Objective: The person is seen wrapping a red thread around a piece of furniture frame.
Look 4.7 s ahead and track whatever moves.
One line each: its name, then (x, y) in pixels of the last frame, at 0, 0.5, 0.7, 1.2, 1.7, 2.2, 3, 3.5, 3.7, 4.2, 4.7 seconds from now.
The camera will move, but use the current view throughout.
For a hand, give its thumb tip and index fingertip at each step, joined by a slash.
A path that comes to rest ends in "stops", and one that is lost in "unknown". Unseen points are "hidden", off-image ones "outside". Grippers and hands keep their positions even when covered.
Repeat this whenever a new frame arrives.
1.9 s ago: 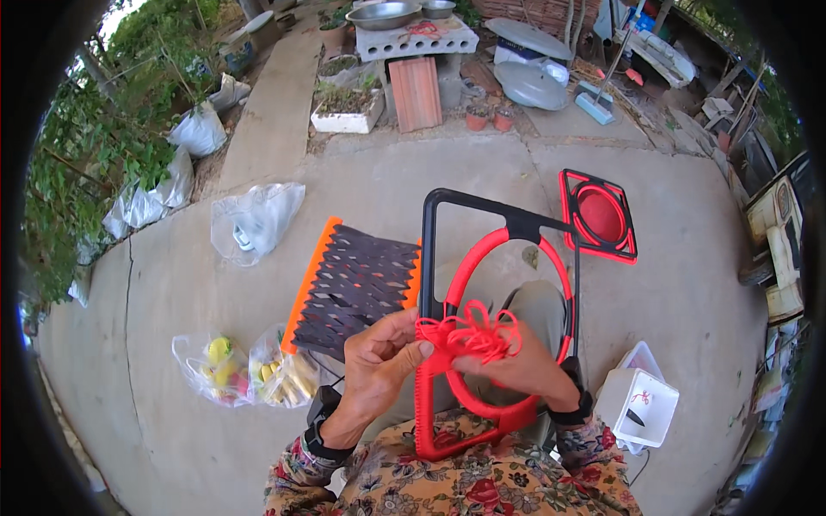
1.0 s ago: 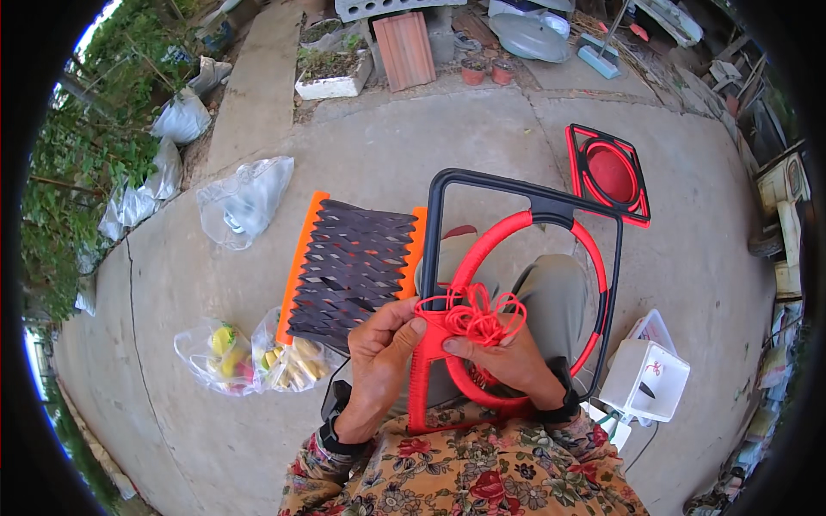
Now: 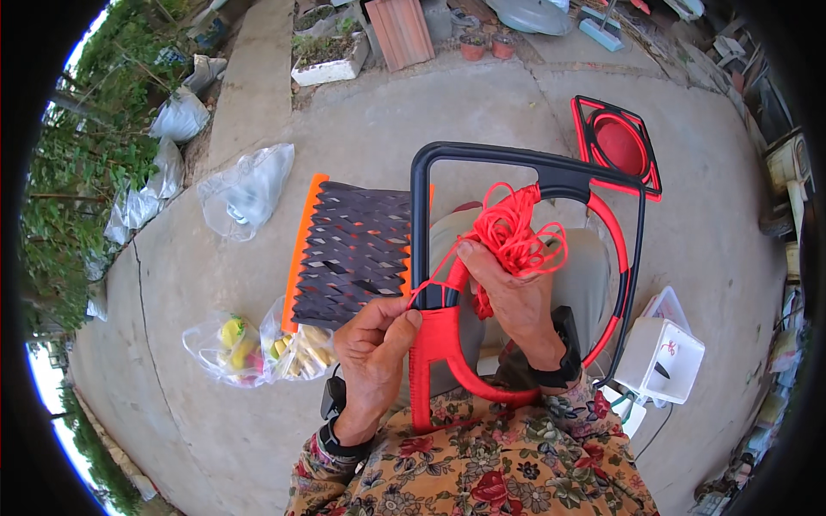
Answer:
black square frame with red-wrapped ring: (527, 281) (522, 285) (522, 286) (521, 285) (523, 285) (524, 287) (526, 281) (515, 282) (510, 286) stops
bundle of red thread: (514, 237) (506, 239) (506, 239) (501, 237) (501, 236) (505, 237) (508, 231) (540, 220) (552, 257) (508, 351) (508, 351)
left hand: (410, 315)/(418, 303) (403, 310)/(411, 306) (388, 316)/(392, 303) (402, 318)/(405, 306) (402, 301)/(403, 303) (405, 294)/(407, 298) (449, 334)/(449, 299) (450, 335)/(454, 299) (447, 336)/(453, 303) (451, 341)/(457, 307) (455, 342)/(464, 309)
right hand: (466, 244)/(474, 242) (461, 248)/(466, 247) (462, 244)/(466, 245) (457, 245)/(463, 242) (459, 245)/(464, 243) (460, 245)/(467, 243) (472, 247)/(476, 241) (521, 223)/(530, 196) (542, 255)/(534, 245) (557, 305)/(574, 273) (467, 319)/(464, 303)

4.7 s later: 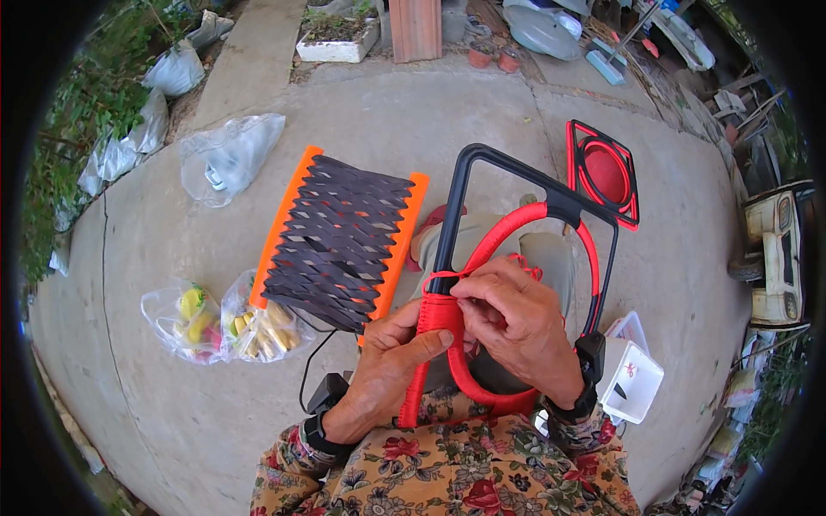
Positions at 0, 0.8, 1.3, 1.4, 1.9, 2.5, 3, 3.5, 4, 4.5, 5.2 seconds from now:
left hand: (451, 332)/(461, 300) (464, 336)/(477, 307) (464, 336)/(478, 309) (465, 335)/(479, 307) (463, 336)/(477, 309) (429, 290)/(440, 307) (419, 290)/(432, 303) (414, 291)/(427, 308) (408, 295)/(429, 313) (402, 295)/(421, 313) (401, 300)/(422, 316)
right hand: (465, 310)/(466, 292) (478, 304)/(479, 297) (475, 298)/(482, 289) (469, 294)/(475, 288) (470, 284)/(476, 278) (461, 289)/(461, 278) (466, 310)/(462, 298) (466, 331)/(454, 308) (470, 349)/(460, 317) (453, 360)/(437, 319) (464, 337)/(461, 316)

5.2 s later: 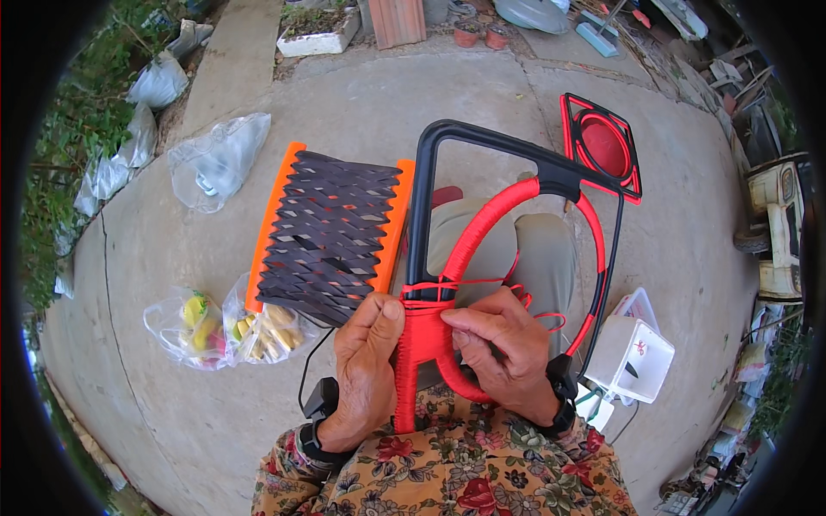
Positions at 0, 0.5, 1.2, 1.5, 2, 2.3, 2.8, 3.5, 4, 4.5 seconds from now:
left hand: (388, 299)/(411, 313) (394, 303)/(415, 311) (408, 313)/(419, 306) (396, 310)/(411, 305) (395, 301)/(410, 307) (397, 300)/(412, 308) (382, 302)/(405, 313) (381, 298)/(406, 310) (381, 303)/(402, 316) (378, 308)/(396, 324)
right hand: (458, 333)/(453, 312) (463, 327)/(457, 309) (464, 321)/(462, 303) (456, 321)/(452, 304) (447, 320)/(444, 299) (436, 316)/(435, 299) (424, 316)/(424, 303) (453, 321)/(449, 307) (450, 325)/(449, 307) (440, 320)/(447, 308)

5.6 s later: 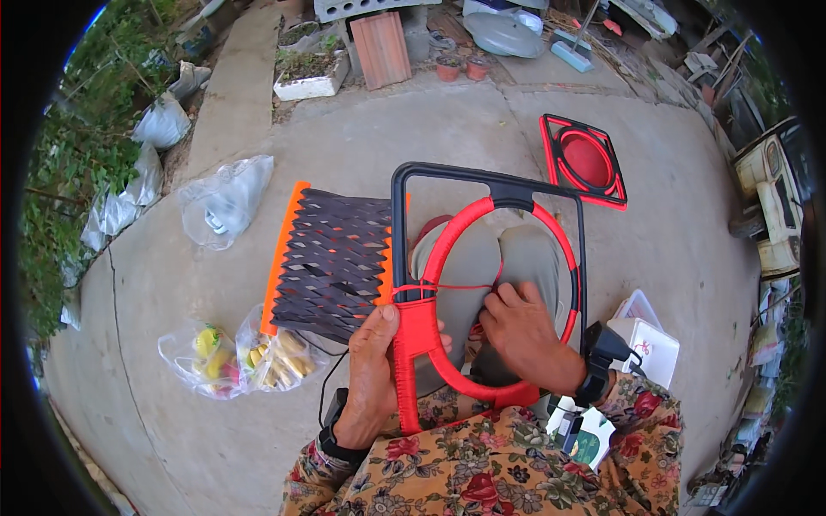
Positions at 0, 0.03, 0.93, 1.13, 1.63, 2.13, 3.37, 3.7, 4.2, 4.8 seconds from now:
black square frame with red-wrapped ring: (490, 294) (491, 295) (513, 302) (512, 302) (511, 304) (508, 315) (517, 250) (672, 295) (510, 278) (470, 289)
bundle of red thread: hidden hidden (532, 281) (534, 280) (625, 274) (693, 327) (759, 334) (672, 351) (582, 358) (548, 350)
left hand: (387, 307)/(420, 308) (387, 307)/(420, 308) (412, 298)/(440, 301) (411, 299)/(438, 303) (391, 306)/(447, 313) (412, 323)/(465, 336) (482, 321)/(522, 255) (622, 408)/(624, 326) (532, 329)/(528, 306) (484, 338)/(492, 319)
right hand: (501, 335)/(498, 325) (502, 333)/(499, 323) (585, 320)/(578, 294) (614, 292)/(617, 271) (634, 285)/(618, 282) (692, 333)/(680, 323) (765, 320)/(758, 327) (680, 335)/(664, 359) (567, 358)/(558, 361) (533, 339)/(526, 347)

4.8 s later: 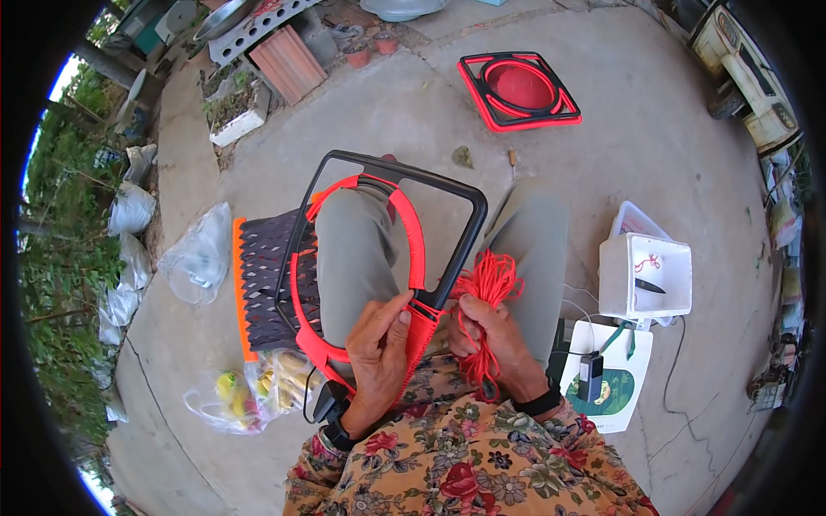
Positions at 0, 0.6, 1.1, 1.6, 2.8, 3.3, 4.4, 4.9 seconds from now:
black square frame with red-wrapped ring: (372, 268) (354, 268) (354, 267) (355, 272) (356, 272) (358, 272) (362, 269) (368, 270)
bundle of red thread: (488, 307) (469, 285) (467, 283) (467, 287) (474, 306) (466, 300) (471, 313) (473, 324)
left hand: (406, 314)/(407, 292) (405, 319)/(407, 306) (408, 317)/(410, 303) (408, 317)/(404, 307) (395, 302)/(405, 297) (402, 297)/(412, 293) (418, 307)/(428, 309) (415, 309)/(425, 304)
right hand: (466, 300)/(461, 310) (437, 291)/(440, 295) (436, 289)/(446, 305) (438, 292)/(443, 306) (443, 320)/(445, 326) (431, 309)/(440, 318) (456, 313)/(451, 308) (462, 329)/(453, 327)

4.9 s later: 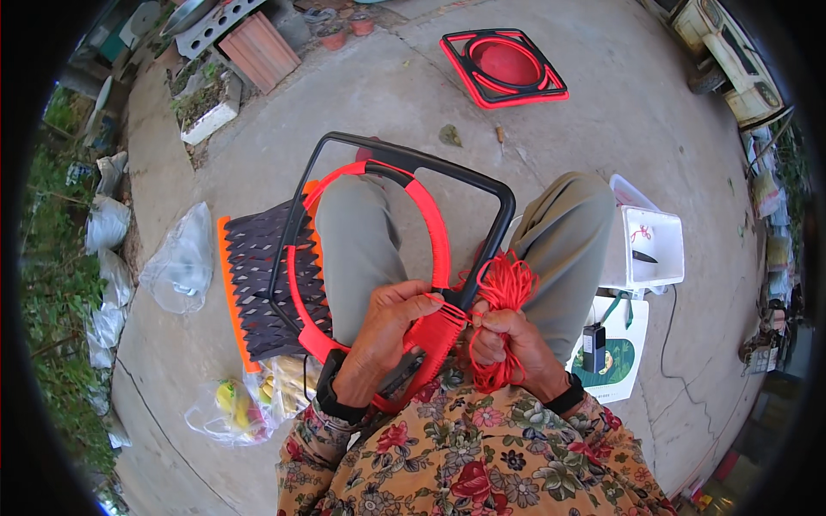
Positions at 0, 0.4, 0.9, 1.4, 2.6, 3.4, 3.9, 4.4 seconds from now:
bundle of red thread: (499, 310) (499, 322) (497, 321) (497, 321) (493, 322) (518, 332) (516, 328) (528, 326)
left hand: (435, 299)/(444, 293) (435, 301)/(443, 295) (440, 308)/(444, 294) (433, 307)/(437, 311) (422, 298)/(436, 306) (419, 294)/(429, 299) (414, 302)/(419, 303) (448, 317)/(447, 315)
right hand: (488, 316)/(478, 315) (469, 332)/(464, 325) (480, 328)/(473, 324) (481, 328)/(472, 325) (471, 332)/(466, 336) (501, 351)/(510, 356) (501, 340)/(509, 346) (510, 340)/(525, 354)

